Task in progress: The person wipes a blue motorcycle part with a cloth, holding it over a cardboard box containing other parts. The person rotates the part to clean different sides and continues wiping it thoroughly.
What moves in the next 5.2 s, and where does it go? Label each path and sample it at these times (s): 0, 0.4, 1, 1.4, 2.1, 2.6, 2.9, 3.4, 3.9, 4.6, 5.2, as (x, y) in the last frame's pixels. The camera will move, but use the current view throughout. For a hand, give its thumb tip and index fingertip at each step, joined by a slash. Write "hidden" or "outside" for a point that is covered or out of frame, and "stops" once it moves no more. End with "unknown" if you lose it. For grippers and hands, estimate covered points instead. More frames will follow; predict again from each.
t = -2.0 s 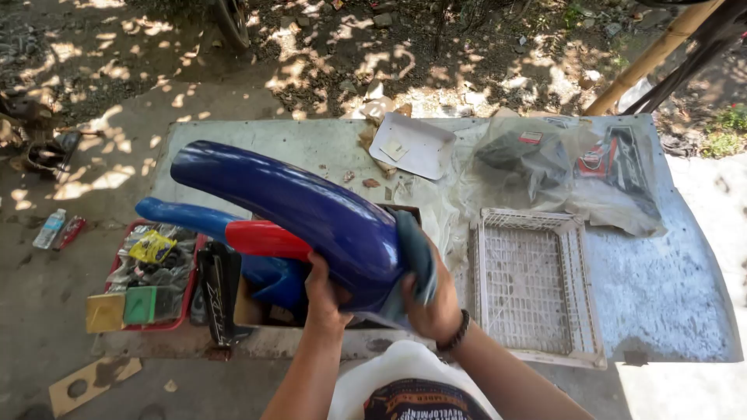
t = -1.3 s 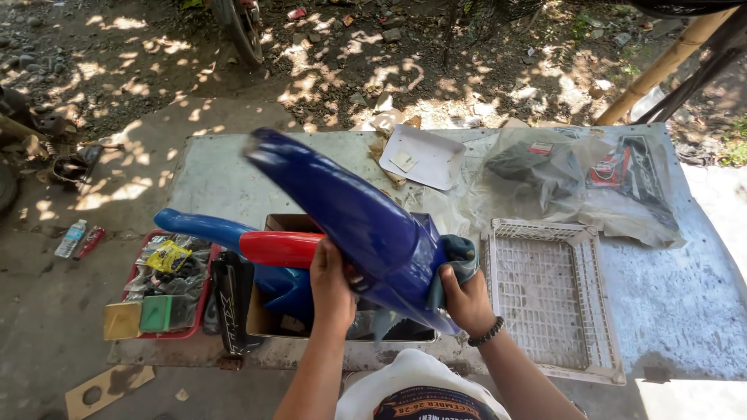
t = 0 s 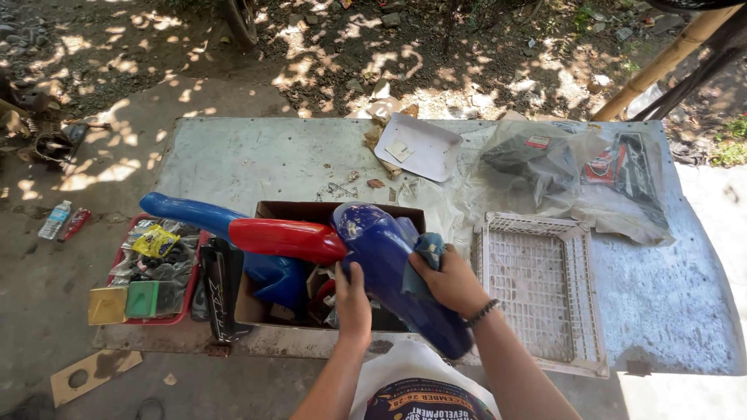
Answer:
dark blue motorcycle fender: (397, 274) (380, 275) (364, 278) (362, 279) (374, 285) (366, 281) (363, 284) (359, 286) (352, 298) (345, 299) (353, 300)
gray-blue cloth: (426, 253) (408, 260) (380, 274) (367, 261) (344, 240) (375, 219) (353, 240) (327, 297) (343, 259) (337, 268) (363, 241)
left hand: (354, 257)/(336, 261) (375, 287)/(357, 269) (339, 293)/(378, 279) (338, 292)/(392, 288) (324, 296)/(389, 295) (351, 298)/(390, 294) (347, 302)/(374, 283) (320, 305)/(358, 288) (304, 306)/(367, 290) (302, 309)/(357, 302) (304, 307)/(381, 300)
right hand: (413, 251)/(425, 262) (399, 271)/(410, 255) (384, 343)/(359, 307) (362, 322)/(349, 286) (344, 296)/(345, 284) (422, 222)/(417, 224) (374, 296)/(390, 290) (358, 347)/(365, 331) (374, 267)/(369, 248) (367, 320)/(327, 300) (387, 286)/(369, 261)

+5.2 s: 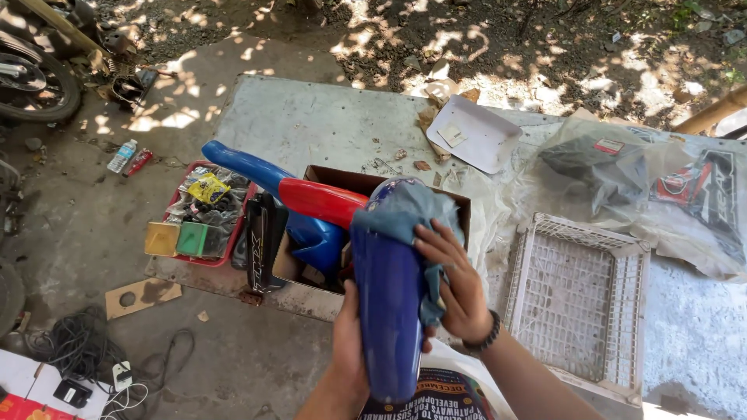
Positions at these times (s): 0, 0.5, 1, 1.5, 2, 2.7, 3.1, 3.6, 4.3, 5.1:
dark blue motorcycle fender: (391, 280) (399, 263) (403, 263) (412, 263) (411, 259) (419, 256) (421, 267) (418, 265) (440, 286) (449, 299)
gray-blue cloth: (411, 222) (442, 207) (435, 211) (438, 218) (445, 229) (411, 252) (420, 294) (412, 285) (436, 286) (449, 287)
left hand: (342, 279)/(419, 284) (358, 258)/(420, 266) (368, 255)/(417, 259) (381, 255)/(418, 255) (376, 247)/(413, 247) (380, 262)/(402, 257) (384, 255)/(412, 256) (386, 261)/(416, 261) (382, 289)/(450, 283) (392, 300)/(458, 288)
right hand: (429, 272)/(414, 244) (433, 244)/(424, 218) (419, 232)/(416, 203) (416, 241)/(421, 199) (430, 233)/(444, 203) (404, 283)/(394, 275) (405, 324)/(388, 283) (394, 320)/(380, 283) (410, 305)/(411, 289) (447, 303)/(437, 283)

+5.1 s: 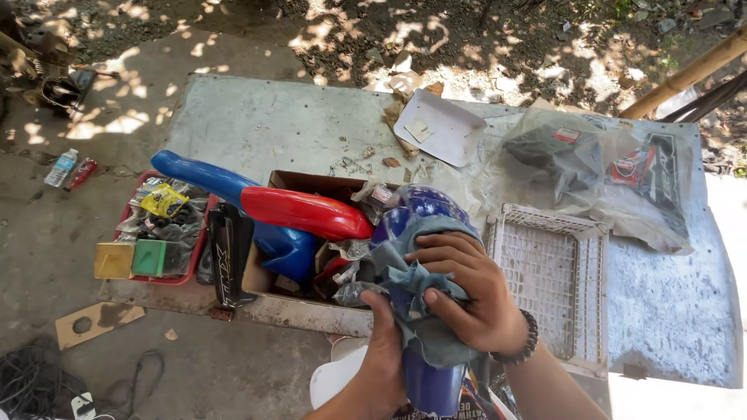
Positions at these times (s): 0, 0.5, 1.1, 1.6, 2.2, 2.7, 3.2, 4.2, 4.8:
dark blue motorcycle fender: (426, 292) (403, 279) (392, 278) (378, 271) (393, 266) (392, 274) (381, 277) (406, 236) (407, 224)
gray-blue cloth: (425, 282) (399, 263) (392, 260) (383, 256) (395, 277) (404, 255) (380, 260) (395, 258) (415, 201)
left hand: (368, 297)/(435, 280) (352, 284)/(410, 271) (339, 295)/(396, 274) (320, 292)/(373, 280) (342, 294)/(386, 263) (324, 296)/(380, 266) (315, 301)/(360, 271) (357, 257)/(394, 242) (380, 216)/(394, 203)
right hand: (423, 298)/(413, 278) (398, 257)/(390, 239) (387, 260)/(383, 230) (383, 255)/(377, 220) (397, 280)/(384, 256) (413, 248)/(408, 232) (388, 263)/(373, 244) (406, 274)/(382, 250) (425, 185)/(414, 177)

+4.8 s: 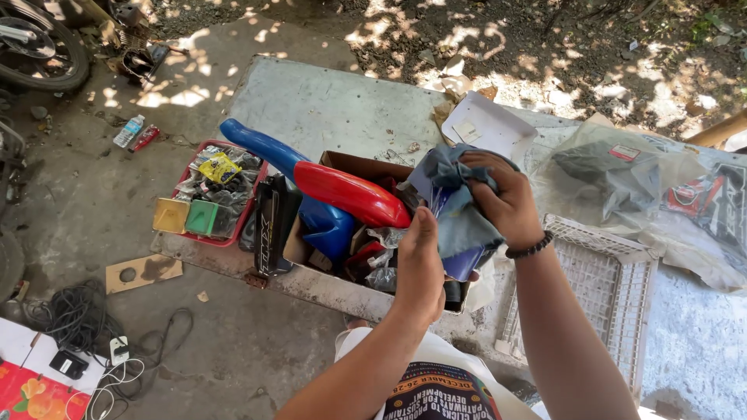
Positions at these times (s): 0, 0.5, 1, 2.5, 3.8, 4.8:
dark blue motorcycle fender: (449, 217) (429, 212) (444, 219) (430, 205) (449, 219) (448, 218)
gray-blue cloth: (460, 196) (435, 195) (440, 223) (431, 187) (448, 198) (442, 194)
left hand: (426, 204)/(437, 196) (407, 205)/(380, 188) (506, 286)/(437, 207) (449, 256)/(440, 165) (474, 294)/(495, 204) (464, 291)/(493, 209)
right hand: (473, 181)/(461, 172) (450, 177)/(434, 170) (437, 235)/(419, 210) (431, 181)/(422, 181) (454, 225)/(442, 201) (449, 205)/(439, 196)

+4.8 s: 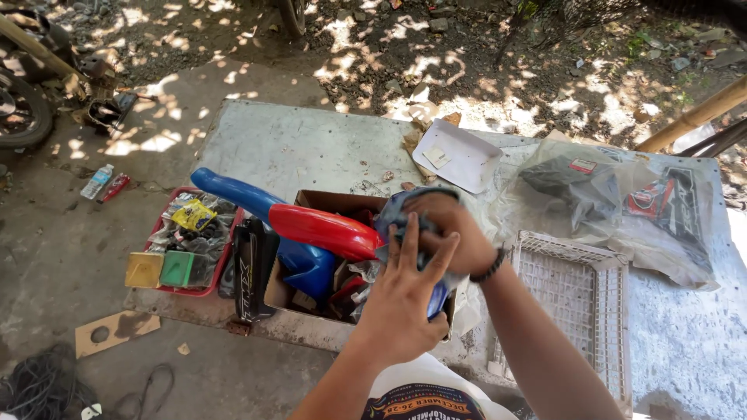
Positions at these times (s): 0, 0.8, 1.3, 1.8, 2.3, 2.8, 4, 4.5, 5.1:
gray-blue cloth: (411, 224) (415, 223) (407, 223) (409, 227) (411, 231) (418, 228) (424, 225) (425, 231) (420, 227)
left hand: (440, 318)/(459, 236) (439, 318)/(455, 237) (441, 320)/(450, 239) (439, 318)/(449, 241) (434, 323)/(449, 246) (435, 332)/(449, 252) (442, 336)/(449, 253) (442, 340)/(446, 260) (441, 331)/(443, 248)
right hand: (418, 235)/(408, 226) (429, 232)/(415, 223) (426, 233)/(410, 222) (427, 237)/(411, 224) (428, 241)/(412, 228) (432, 248)/(415, 229) (437, 240)/(420, 218) (435, 242)/(418, 223) (422, 241)/(416, 218)

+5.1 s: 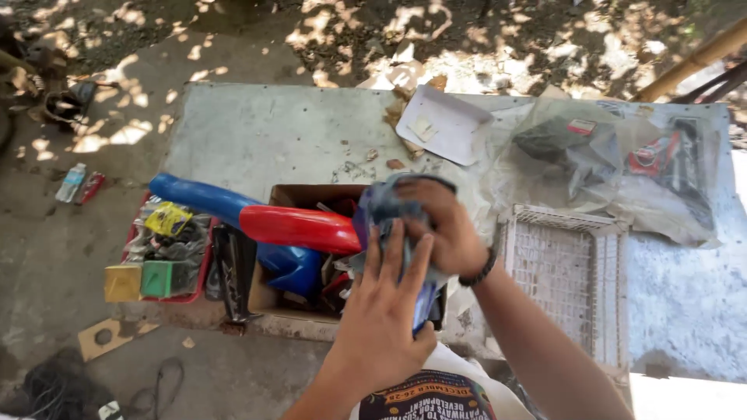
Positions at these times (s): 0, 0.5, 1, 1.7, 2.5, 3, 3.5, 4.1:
left hand: (429, 324)/(426, 237) (428, 339)/(432, 256) (421, 335)/(419, 253) (425, 334)/(408, 251) (426, 334)/(418, 246) (430, 337)/(431, 259) (436, 348)/(430, 268) (429, 344)/(421, 266)
right hand: (404, 227)/(396, 202) (416, 257)/(395, 239) (421, 218)/(417, 192) (412, 229)/(398, 204) (400, 229)/(387, 207) (405, 206)/(398, 189) (414, 210)/(403, 188) (400, 239)/(383, 225)

